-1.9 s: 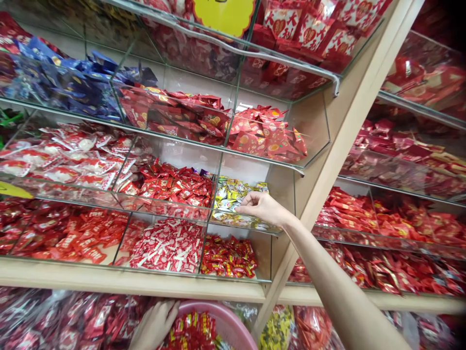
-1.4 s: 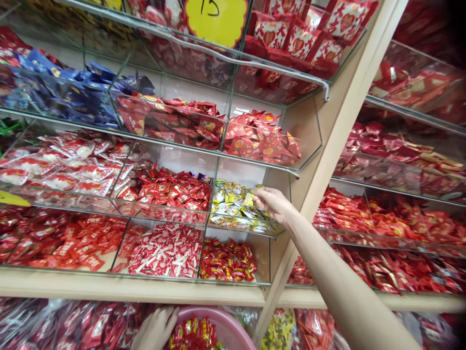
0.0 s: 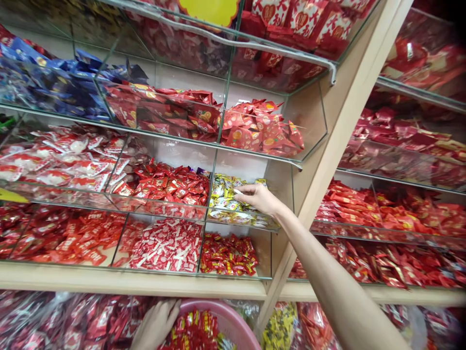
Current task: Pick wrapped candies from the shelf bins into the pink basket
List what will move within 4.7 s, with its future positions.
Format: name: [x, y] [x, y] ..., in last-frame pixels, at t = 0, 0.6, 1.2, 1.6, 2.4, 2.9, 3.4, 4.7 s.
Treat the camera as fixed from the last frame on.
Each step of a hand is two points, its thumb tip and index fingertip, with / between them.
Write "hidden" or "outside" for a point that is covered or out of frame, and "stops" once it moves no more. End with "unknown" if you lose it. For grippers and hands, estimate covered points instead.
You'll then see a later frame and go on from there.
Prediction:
right hand: [236, 197]/[232, 194] [235, 199]/[232, 194] [236, 200]/[235, 191] [237, 197]/[238, 192] [229, 203]/[231, 198] [233, 198]/[233, 193] [226, 202]/[227, 196] [242, 202]/[241, 205]

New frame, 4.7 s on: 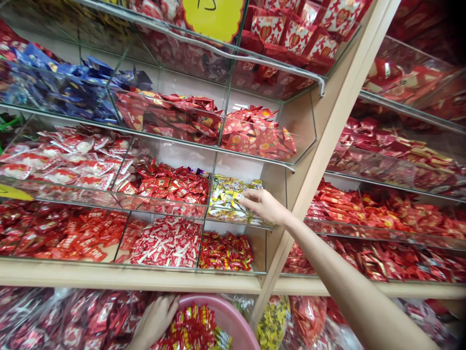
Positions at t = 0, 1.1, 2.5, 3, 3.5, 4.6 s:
pink plastic basket: [204, 331] [203, 330] [202, 335] outside outside outside
bunch of yellow-white wrapped candies: [242, 197] [244, 194] [244, 200] [272, 215] outside outside
right hand: [240, 201]/[239, 204] [242, 204]/[238, 197] [238, 208]/[244, 208] [267, 228]/[265, 225] outside outside

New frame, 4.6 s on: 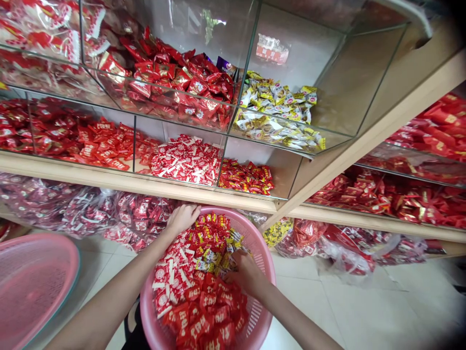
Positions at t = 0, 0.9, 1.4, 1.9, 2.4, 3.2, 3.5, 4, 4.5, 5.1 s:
pink plastic basket: [208, 282] [208, 283] [208, 283] [207, 282] [208, 265] [219, 226] [218, 221] stops
right hand: [231, 273]/[232, 268] [230, 269]/[229, 269] [239, 257]/[240, 262] [239, 260]/[237, 264] [267, 199]/[262, 199] [274, 103]/[273, 105] [279, 103]/[278, 99] [271, 116]/[267, 106] [275, 111]/[276, 107] [272, 113]/[276, 106]

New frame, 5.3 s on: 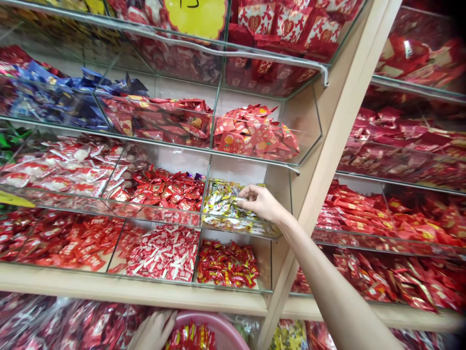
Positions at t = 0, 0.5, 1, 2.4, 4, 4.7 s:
pink plastic basket: [201, 336] outside outside outside outside outside
yellow-white wrapped candy: [239, 200] [253, 183] [232, 329] outside hidden hidden
right hand: [237, 203]/[240, 198] [254, 192]/[257, 185] [232, 337]/[228, 316] outside outside outside

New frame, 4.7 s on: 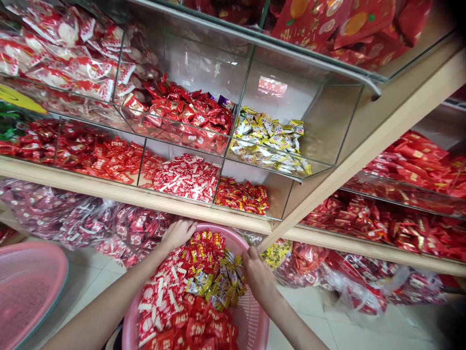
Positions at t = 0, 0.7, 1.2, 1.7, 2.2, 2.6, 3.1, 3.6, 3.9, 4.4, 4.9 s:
pink plastic basket: [197, 296] [197, 294] [196, 292] [196, 282] [210, 256] [213, 247] [213, 244] [213, 244] [213, 245] [214, 242] [213, 240]
bunch of yellow-white wrapped candies: hidden hidden hidden hidden hidden hidden [274, 137] [277, 132] [272, 136] [282, 130] [280, 139]
right hand: [249, 264]/[244, 261] [250, 267]/[244, 263] [246, 275]/[239, 270] [247, 271]/[240, 267] [296, 121]/[293, 125] [270, 136]/[277, 133] [274, 142]/[275, 139] [272, 136]/[277, 135] [268, 141]/[271, 134] [278, 133]/[280, 129] [279, 146]/[275, 145]

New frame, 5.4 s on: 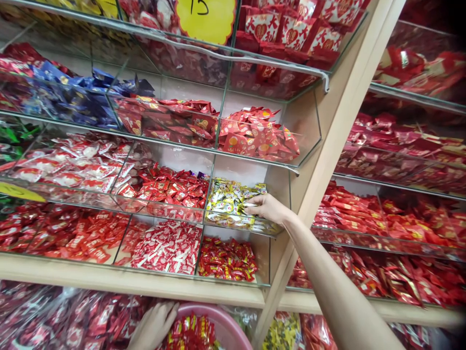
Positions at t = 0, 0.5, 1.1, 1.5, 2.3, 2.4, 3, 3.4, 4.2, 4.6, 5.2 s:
pink plastic basket: [201, 334] [201, 337] [201, 338] [201, 339] [201, 338] [201, 338] [199, 340] [199, 346] outside outside outside
bunch of yellow-white wrapped candies: [248, 205] [247, 205] [245, 206] [247, 205] [247, 205] [247, 205] [248, 207] [249, 207] [251, 200] [266, 193] outside
right hand: [244, 212]/[243, 210] [242, 207]/[242, 210] [241, 208]/[249, 210] [244, 209]/[250, 208] [242, 210]/[248, 206] [242, 212]/[248, 205] [244, 216]/[245, 210] [244, 215]/[245, 211] [245, 206]/[248, 207] [262, 202]/[261, 197] outside

